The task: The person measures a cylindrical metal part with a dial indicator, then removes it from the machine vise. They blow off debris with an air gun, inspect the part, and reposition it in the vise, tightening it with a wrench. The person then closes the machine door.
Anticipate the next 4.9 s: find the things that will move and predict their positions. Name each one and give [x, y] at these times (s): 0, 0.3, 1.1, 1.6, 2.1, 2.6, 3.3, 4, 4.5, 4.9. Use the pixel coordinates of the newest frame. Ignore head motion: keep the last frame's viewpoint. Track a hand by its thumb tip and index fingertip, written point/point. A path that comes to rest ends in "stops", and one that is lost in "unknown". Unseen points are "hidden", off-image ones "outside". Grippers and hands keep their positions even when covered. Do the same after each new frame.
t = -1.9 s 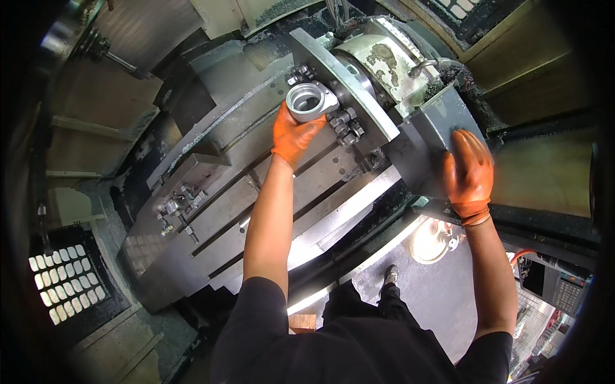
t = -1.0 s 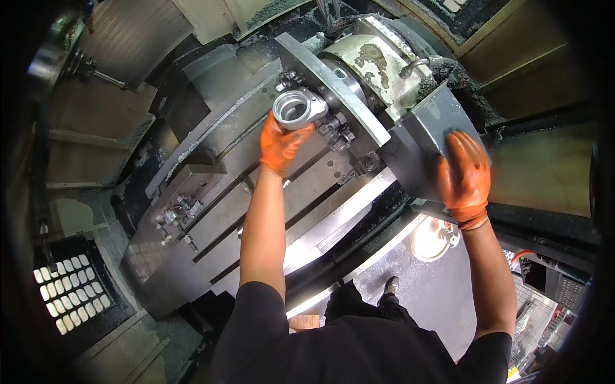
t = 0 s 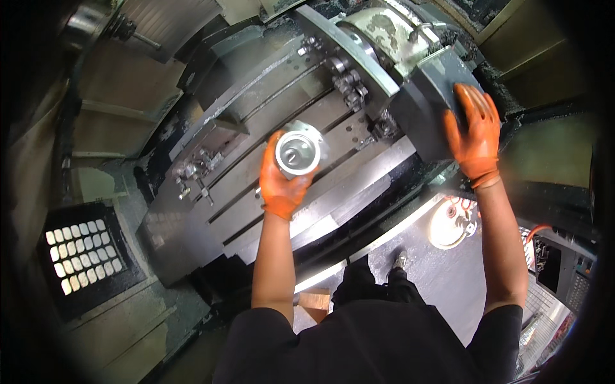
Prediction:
machined aluminum housing: [300, 152] [405, 253] [492, 309] [513, 322] [515, 318] [519, 327] [517, 336] [520, 338] [525, 323] [522, 327]
left hand: [314, 170]/[285, 135] [403, 266]/[384, 210] [483, 319]/[488, 290] [499, 331]/[514, 301] [504, 330]/[522, 302] [508, 336]/[521, 304] [509, 328]/[520, 293] [512, 328]/[524, 308] [514, 312]/[526, 297] [510, 332]/[526, 305]
right hand: [453, 116]/[459, 91] [431, 244]/[439, 215] [471, 311]/[483, 297] [495, 320]/[501, 303] [493, 317]/[505, 309] [496, 330]/[517, 323] [500, 344]/[522, 341] [500, 350]/[525, 338] [506, 345]/[526, 324] [511, 334]/[524, 320]

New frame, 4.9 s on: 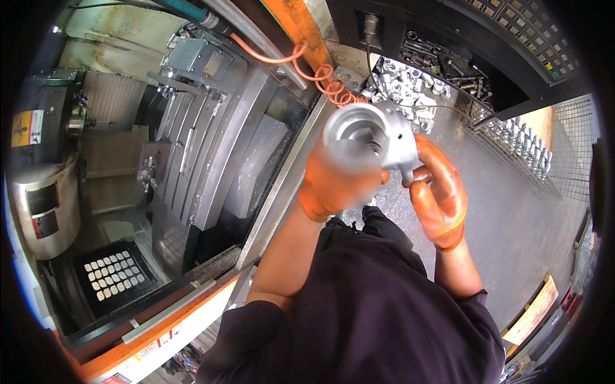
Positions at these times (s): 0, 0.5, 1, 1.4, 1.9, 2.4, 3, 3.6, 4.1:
machined aluminum housing: [371, 142] [383, 168] [388, 151] [386, 129] [369, 147] [389, 143] [386, 137] stops
flanged aluminum housing: hidden hidden hidden hidden hidden [259, 293] [259, 293] [261, 293] [252, 266]
left hand: [384, 173]/[366, 112] [381, 203]/[365, 124] [383, 197]/[369, 114] [379, 175]/[368, 101] [362, 152]/[371, 154] [319, 261]/[313, 264] [322, 296]/[322, 300] [269, 281]/[268, 287] [277, 270]/[262, 268]
right hand: [413, 182]/[419, 143] [413, 191]/[406, 168] [417, 183]/[409, 157] [412, 170]/[412, 148] [378, 174]/[382, 167] [405, 139]/[404, 147] [426, 137]/[427, 127] [392, 193]/[391, 188] [268, 266]/[265, 252]

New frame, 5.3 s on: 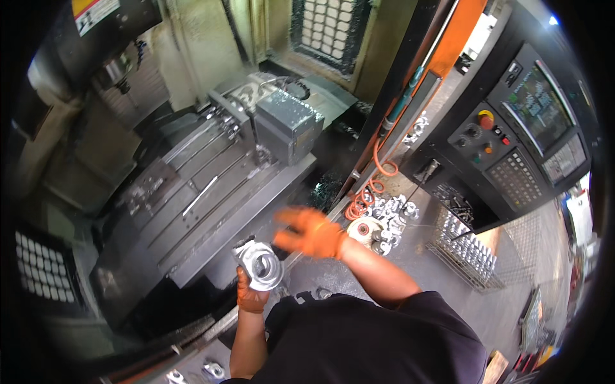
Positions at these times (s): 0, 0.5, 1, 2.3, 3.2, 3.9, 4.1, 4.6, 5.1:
flanged aluminum housing: [258, 264] [193, 237] [182, 260] [161, 294] [152, 291] [153, 292] [153, 292] [150, 289] [145, 290]
teal air gun with long nozzle: [400, 106] [434, 85] hidden [227, 284] [195, 278] [209, 260] [215, 258] [219, 263] [214, 272]
left hand: [238, 268]/[254, 248] [180, 243]/[196, 222] [173, 266]/[182, 256] [153, 303]/[156, 292] [144, 299]/[148, 288] [145, 306]/[147, 289] [144, 305]/[147, 288] [143, 304]/[144, 288] [138, 301]/[142, 284]
right hand: [287, 231]/[287, 208] [422, 89]/[439, 96] unknown

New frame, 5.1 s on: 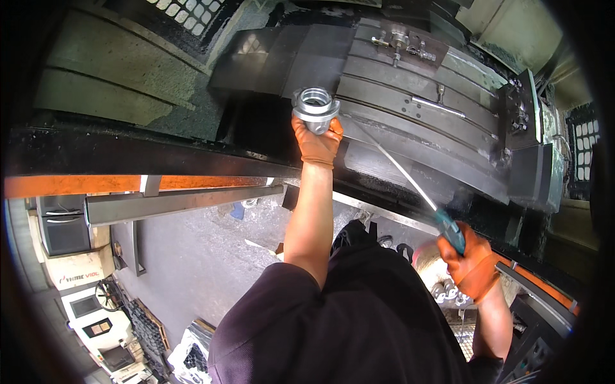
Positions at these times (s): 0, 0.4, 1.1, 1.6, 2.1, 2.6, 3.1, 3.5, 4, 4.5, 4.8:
flanged aluminum housing: [315, 108] [311, 103] [311, 97] [323, 113] [321, 118] [334, 132] [361, 132] [365, 160] [385, 141] [393, 126] [386, 122]
teal air gun with long nozzle: [450, 229] [449, 235] [476, 249] [485, 248] [485, 257] [488, 269] [476, 307] [513, 247] [528, 181] [535, 162] [533, 171]
left hand: [293, 107]/[317, 101] [291, 105]/[306, 94] [295, 105]/[300, 76] [289, 113]/[315, 89] [292, 118]/[319, 89] [303, 134]/[339, 100] [361, 149]/[337, 102] [359, 161]/[362, 136] [377, 135]/[384, 127] [384, 122]/[391, 115] [377, 118]/[386, 114]
right hand: [441, 247]/[447, 233] [443, 252]/[448, 231] [465, 265]/[466, 242] [474, 261]/[475, 242] [471, 275]/[474, 248] [473, 288]/[478, 262] [470, 315]/[470, 298] [505, 254]/[505, 251] [523, 190]/[525, 196] [528, 170]/[529, 175] [522, 182]/[524, 187]

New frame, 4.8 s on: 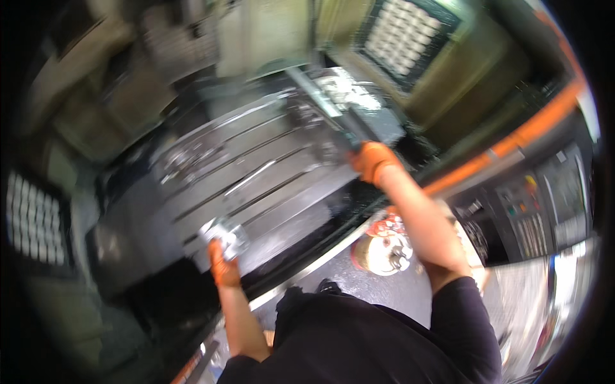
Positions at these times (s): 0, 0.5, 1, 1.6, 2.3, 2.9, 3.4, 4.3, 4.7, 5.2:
flanged aluminum housing: [224, 237] [224, 208] [258, 161] [286, 109] [290, 110] [290, 115] [290, 113] [291, 113] [291, 113] [293, 108]
teal air gun with long nozzle: [353, 142] [505, 168] hidden hidden hidden hidden hidden hidden hidden hidden
left hand: [215, 242]/[219, 231] [218, 212]/[219, 204] [261, 165]/[252, 154] [292, 117]/[280, 103] [295, 120]/[284, 107] [278, 111]/[285, 110] [279, 110]/[286, 109] [280, 110]/[285, 108] [283, 112]/[284, 107] [293, 110]/[288, 101]
right hand: [352, 160]/[358, 159] [511, 166]/[518, 166] [450, 152]/[453, 144] [322, 99]/[323, 91] [322, 99]/[323, 92] [321, 101]/[323, 94] [321, 103]/[322, 95] [322, 103]/[323, 93] [320, 105]/[321, 93] [312, 134]/[298, 108]

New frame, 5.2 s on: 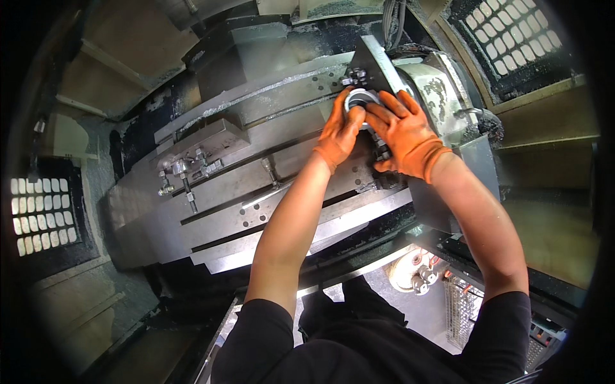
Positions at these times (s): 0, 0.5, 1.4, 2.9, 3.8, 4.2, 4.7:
flanged aluminum housing: [361, 108] [364, 108] [369, 118] [381, 128] [378, 125] [369, 115] [364, 110]
left hand: [360, 114]/[354, 89] [362, 114]/[355, 90] [371, 89]/[364, 71] [359, 83]/[358, 83] [362, 75]/[357, 97] [359, 78]/[352, 87] [393, 169]/[390, 143]
right hand: [380, 161]/[369, 111] [384, 164]/[370, 116] [394, 168]/[376, 123] [394, 168]/[385, 130] [398, 169]/[382, 128] [402, 165]/[372, 119] [397, 158]/[375, 108]

